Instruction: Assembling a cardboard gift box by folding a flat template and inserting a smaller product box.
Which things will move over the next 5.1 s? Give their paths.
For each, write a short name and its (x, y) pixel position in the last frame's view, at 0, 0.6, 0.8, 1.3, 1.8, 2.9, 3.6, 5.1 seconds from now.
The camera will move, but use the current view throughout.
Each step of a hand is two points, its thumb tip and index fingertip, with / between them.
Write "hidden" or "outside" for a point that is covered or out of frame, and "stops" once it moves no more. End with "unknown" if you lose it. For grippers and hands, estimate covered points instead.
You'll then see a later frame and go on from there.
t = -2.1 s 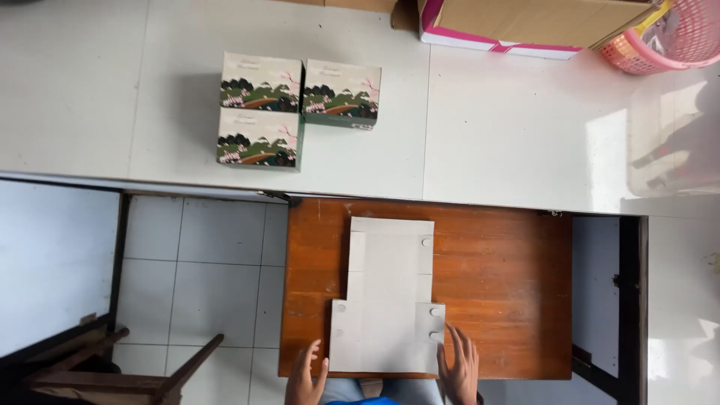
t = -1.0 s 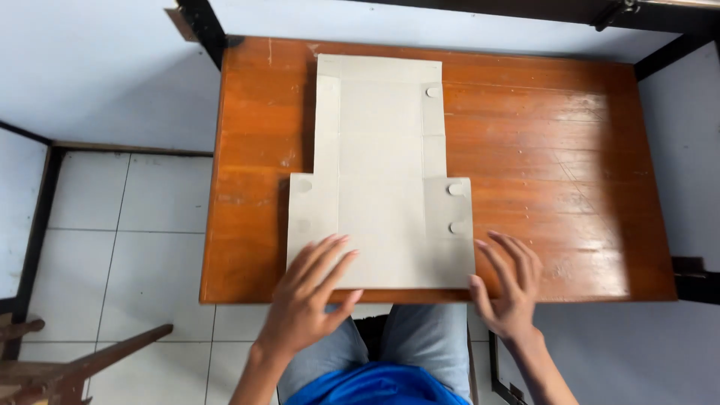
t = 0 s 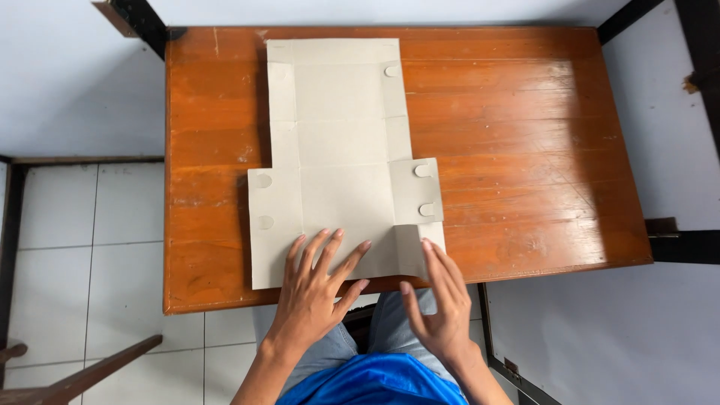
left hand: (367, 281)/(369, 240) (364, 264)/(363, 233) (371, 256)/(363, 234) (369, 260)/(364, 239) (367, 262)/(362, 242) (273, 302)/(247, 273) (293, 316)/(269, 275) (333, 322)/(326, 285)
right hand: (406, 282)/(425, 246) (362, 294)/(382, 237) (362, 287)/(384, 230) (369, 312)/(387, 258) (371, 337)/(389, 285) (315, 311)/(306, 265) (305, 291)/(298, 250) (324, 277)/(297, 250)

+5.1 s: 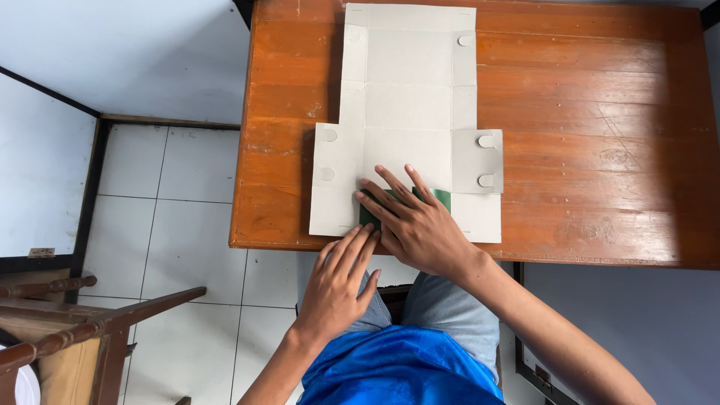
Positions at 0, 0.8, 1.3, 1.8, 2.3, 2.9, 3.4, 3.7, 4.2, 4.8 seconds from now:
cardboard gift box template with green floral print: (407, 127) (407, 119) (407, 122) (407, 120) (407, 115) (408, 120) (407, 123) (408, 121) (409, 118) (403, 112)
left hand: (379, 271)/(377, 234) (360, 208)/(334, 161) (434, 202)/(438, 173) (440, 199)/(441, 167) (443, 211)/(421, 142) (442, 212)/(452, 173) (453, 193)/(451, 159) (452, 214)/(451, 181) (392, 188)/(392, 154) (316, 166)/(311, 151)
right hand: (378, 223)/(356, 193) (444, 231)/(446, 200) (511, 175)/(518, 144) (492, 177)/(495, 143) (424, 188)/(420, 151) (469, 155)/(448, 130) (476, 149)/(451, 138) (477, 154)/(450, 138) (457, 146)/(445, 129) (379, 180)/(368, 160)

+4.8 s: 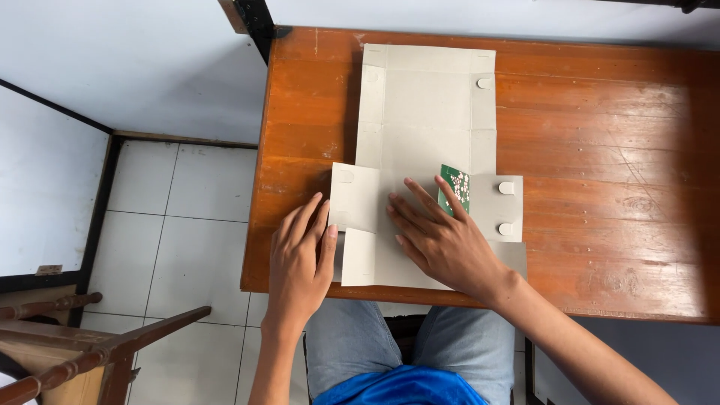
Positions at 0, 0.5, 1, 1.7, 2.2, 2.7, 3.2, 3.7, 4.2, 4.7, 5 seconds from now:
left hand: (336, 225)/(330, 204) (394, 203)/(394, 215) (384, 214)/(399, 197) (383, 199)/(386, 193) (352, 185)/(370, 164) (463, 299)/(467, 246) (475, 294)/(460, 247) (462, 290)/(461, 251) (469, 280)/(463, 246) (480, 238)/(499, 217) (480, 239)/(496, 216)
right hand: (398, 235)/(387, 212) (408, 241)/(400, 223) (385, 290)/(373, 261) (393, 257)/(376, 228) (466, 252)/(449, 228) (517, 241)/(498, 226) (533, 266)/(504, 228) (496, 260)/(495, 225) (493, 254)/(494, 233) (517, 233)/(542, 192) (519, 228)/(539, 190)

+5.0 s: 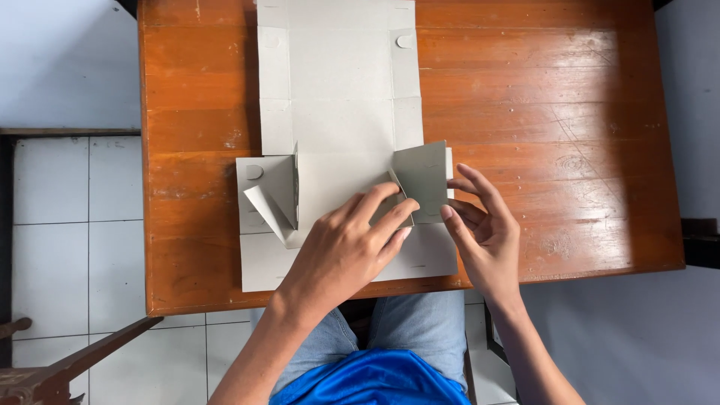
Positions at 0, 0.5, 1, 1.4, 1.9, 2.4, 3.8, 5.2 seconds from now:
cardboard gift box template with green floral print: (343, 149) (347, 147) (352, 142) (363, 138) (365, 137) stops
left hand: (401, 231)/(416, 203) (416, 219)/(424, 193) (414, 225)/(424, 186) (421, 219)/(428, 183) (423, 222)/(432, 182) (425, 221)/(433, 181) (413, 201)/(407, 207) (414, 200)/(408, 208)
right hand: (445, 212)/(463, 167) (440, 201)/(430, 214) (423, 210)/(419, 220) (424, 203)/(436, 223) (419, 203)/(437, 223) (421, 201)/(437, 221) (420, 202)/(438, 221) (429, 206)/(424, 222)

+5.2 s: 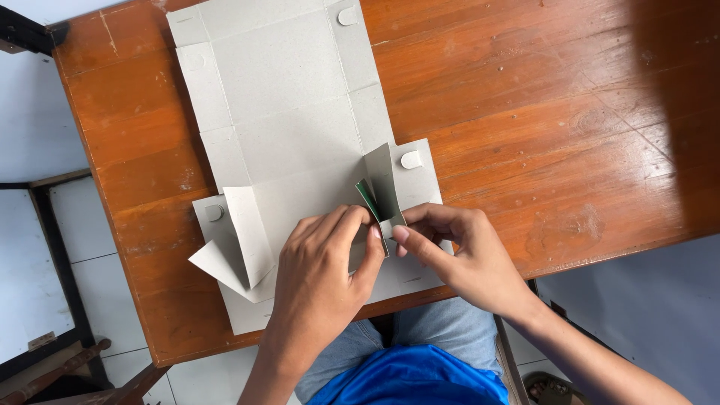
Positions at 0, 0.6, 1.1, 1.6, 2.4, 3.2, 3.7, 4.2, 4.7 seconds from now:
cardboard gift box template with green floral print: (306, 166) (296, 172) (293, 173) (295, 173) (238, 215) (243, 193) (237, 194) (251, 195) (258, 194)
left hand: (374, 228)/(369, 238) (368, 232)/(363, 239) (391, 216)/(353, 227) (384, 209)/(356, 250) (191, 315)/(195, 292) (207, 282)/(222, 287) (213, 298)/(188, 249) (255, 345)/(238, 323) (286, 344)/(279, 335)
right hand: (396, 229)/(395, 247) (385, 258)/(384, 246) (385, 270)/(381, 246) (392, 268)/(385, 247) (263, 299)/(272, 288) (255, 261)/(269, 253) (237, 274)/(258, 258) (238, 268)/(251, 259) (245, 245)/(275, 264)

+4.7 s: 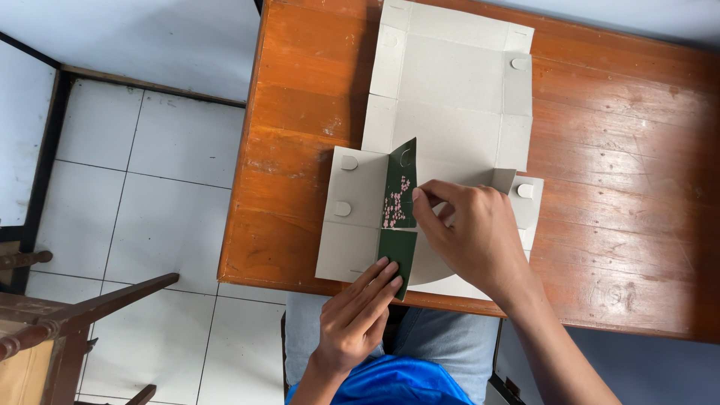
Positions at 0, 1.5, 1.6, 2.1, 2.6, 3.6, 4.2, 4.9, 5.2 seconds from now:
cardboard gift box template with green floral print: (446, 158) (444, 145) (446, 145) (444, 144) (437, 147) (426, 145) (424, 146) (438, 144) (454, 149)
left hand: (390, 295)/(400, 282) (379, 200)/(374, 218) (382, 202)/(377, 220) (372, 201)/(371, 222) (381, 205)/(369, 221) (377, 199)/(370, 220) (381, 202)/(377, 223) (387, 227)/(391, 207) (394, 240)/(401, 211)
right hand: (417, 193)/(427, 220) (377, 244)/(405, 208) (385, 240)/(401, 218) (394, 223)/(398, 222) (391, 226)/(397, 224) (388, 225)/(397, 226) (393, 229)/(398, 206) (397, 225)/(400, 201) (409, 231)/(398, 202)

